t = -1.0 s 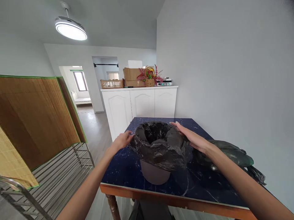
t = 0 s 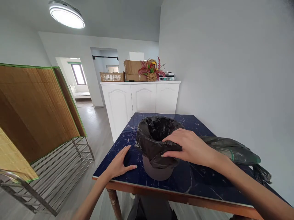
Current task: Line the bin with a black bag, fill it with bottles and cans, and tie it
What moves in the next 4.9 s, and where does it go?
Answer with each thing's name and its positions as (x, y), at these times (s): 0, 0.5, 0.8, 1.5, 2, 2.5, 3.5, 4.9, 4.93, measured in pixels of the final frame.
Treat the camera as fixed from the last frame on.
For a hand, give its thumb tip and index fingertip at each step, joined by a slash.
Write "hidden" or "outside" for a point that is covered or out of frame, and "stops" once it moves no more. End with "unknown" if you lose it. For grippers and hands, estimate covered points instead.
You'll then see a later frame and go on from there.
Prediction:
small mauve plastic bin: (158, 158) (182, 129) (198, 126) stops
black bin liner: (160, 137) (183, 115) (201, 113) (203, 116) stops
left hand: (135, 166)/(131, 145) (135, 164)/(131, 148) (134, 164)/(132, 149) stops
right hand: (163, 155)/(160, 143) (180, 122)/(184, 116) (193, 117)/(197, 111) (164, 171)/(166, 160) (166, 171)/(168, 161) stops

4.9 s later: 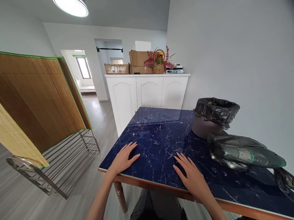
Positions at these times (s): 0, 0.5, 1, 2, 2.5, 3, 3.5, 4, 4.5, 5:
loose black plastic bag: (245, 155) (245, 155) (245, 155) (243, 153) (201, 139) (174, 135) (173, 134) (175, 131) (172, 129) (170, 130)
left hand: (139, 155)/(139, 144) (139, 155)/(139, 144) (139, 155)/(139, 145) (139, 155)/(139, 145) (139, 155)/(139, 145) (139, 154)/(139, 146) (155, 145)/(158, 142) (170, 138)/(171, 138) (158, 122)/(158, 124) (155, 130)/(155, 124)
right hand: (174, 167)/(174, 157) (174, 167)/(174, 157) (174, 167)/(174, 157) (279, 165)/(290, 156) (224, 151)/(222, 145) (193, 138)/(188, 137) (184, 147)/(179, 143) (181, 146)/(180, 147) (184, 144)/(184, 146) (187, 141)/(188, 141)

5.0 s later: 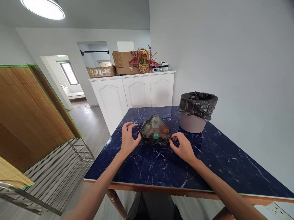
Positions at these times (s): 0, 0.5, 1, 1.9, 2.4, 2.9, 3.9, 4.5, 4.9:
loose black plastic bag: (155, 131) (155, 130) (149, 134) (148, 136) (143, 137) (145, 137) (144, 137) (149, 135) (147, 138)
left hand: (139, 133)/(139, 127) (152, 138)/(151, 140) (130, 128)/(131, 130) (130, 134)/(134, 138) (131, 134)/(128, 132) (135, 144)/(135, 140) (124, 148)/(124, 142) (132, 140)/(131, 132) (128, 137)/(126, 128)
right hand: (172, 140)/(172, 140) (162, 150)/(160, 142) (161, 151)/(161, 151) (160, 154)/(158, 152) (159, 156)/(158, 155) (161, 150)/(159, 140) (161, 151)/(159, 141) (161, 150)/(159, 140) (162, 148)/(160, 139)

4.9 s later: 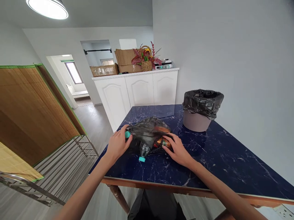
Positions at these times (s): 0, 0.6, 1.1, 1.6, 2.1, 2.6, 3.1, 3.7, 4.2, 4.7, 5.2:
loose black plastic bag: (149, 136) (145, 137) (144, 138) (144, 138) (144, 136) (145, 138) (145, 138) (145, 138) (144, 137) (149, 137) (145, 143)
clear bottle with teal cap: (136, 133) (99, 128) (116, 127) (117, 125) stops
clear bottle with teal cap: (146, 146) (146, 146) (146, 146) (146, 146) (145, 147) (93, 144) (109, 134) stops
orange soda can: (162, 142) (162, 142) (162, 142) (162, 142) (162, 142) (162, 142) (162, 142) (162, 142) (159, 147) (132, 150) (79, 156)
left hand: (131, 134)/(128, 126) (81, 120)/(78, 111) (113, 115)/(111, 112) (117, 129)/(113, 123) (140, 158)/(150, 156) (78, 136)/(80, 130) (105, 122)/(105, 122) (136, 154)/(138, 152) (155, 146)/(155, 141) (126, 154)/(124, 146) (69, 162)/(80, 158)
right hand: (164, 146)/(162, 137) (164, 146)/(162, 137) (164, 146)/(163, 137) (164, 147)/(163, 137) (165, 147)/(163, 137) (165, 146)/(163, 137) (165, 146)/(163, 137) (163, 149)/(163, 138) (163, 153)/(161, 139) (166, 146)/(162, 136) (166, 145)/(163, 137)

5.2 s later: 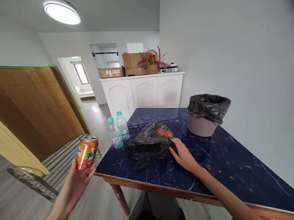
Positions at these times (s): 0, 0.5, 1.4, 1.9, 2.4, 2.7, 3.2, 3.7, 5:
loose black plastic bag: (149, 144) (149, 145) (149, 145) (154, 142) (165, 137) (166, 139) (165, 152) (166, 151) (164, 148)
orange soda can: (87, 153) (84, 153) (105, 151) stops
orange soda can: (164, 133) (164, 133) (164, 133) (164, 133) (164, 133) (173, 135) (169, 144) (163, 146) (137, 130)
left hand: (78, 158)/(87, 155) (76, 159)/(90, 155) (114, 156)/(98, 147) (143, 152)/(150, 146) (162, 136)/(165, 128) (165, 138)/(165, 132) (161, 153)/(160, 141) (163, 154)/(166, 140) (143, 131)/(134, 127)
right hand: (170, 148)/(167, 140) (170, 149)/(167, 141) (170, 149)/(167, 141) (172, 145)/(171, 136) (181, 139)/(180, 131) (183, 138)/(182, 129) (181, 139)/(180, 134) (181, 141)/(178, 136) (182, 142)/(183, 136)

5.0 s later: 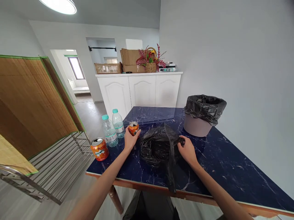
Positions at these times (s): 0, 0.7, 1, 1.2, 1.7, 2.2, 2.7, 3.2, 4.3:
loose black plastic bag: (160, 148) (160, 150) (159, 149) (160, 149) (162, 149) (162, 155) (172, 160) (179, 178) (168, 175)
orange soda can: (134, 129) (130, 128) (128, 127) (126, 126) stops
left hand: (140, 131)/(130, 125) (139, 134)/(142, 133) (137, 129)/(141, 131) (137, 128)/(138, 129) (147, 135)/(145, 133) (140, 129)/(142, 125) outside/(162, 219) (140, 161)/(141, 148) (140, 177)/(146, 158)
right hand: (179, 142)/(179, 136) (178, 143)/(177, 138) (178, 143)/(177, 138) (179, 143)/(177, 138) (181, 141)/(181, 135) (187, 146)/(188, 148) (208, 154)/(210, 142) (232, 169)/(237, 147) (170, 207)/(161, 178)

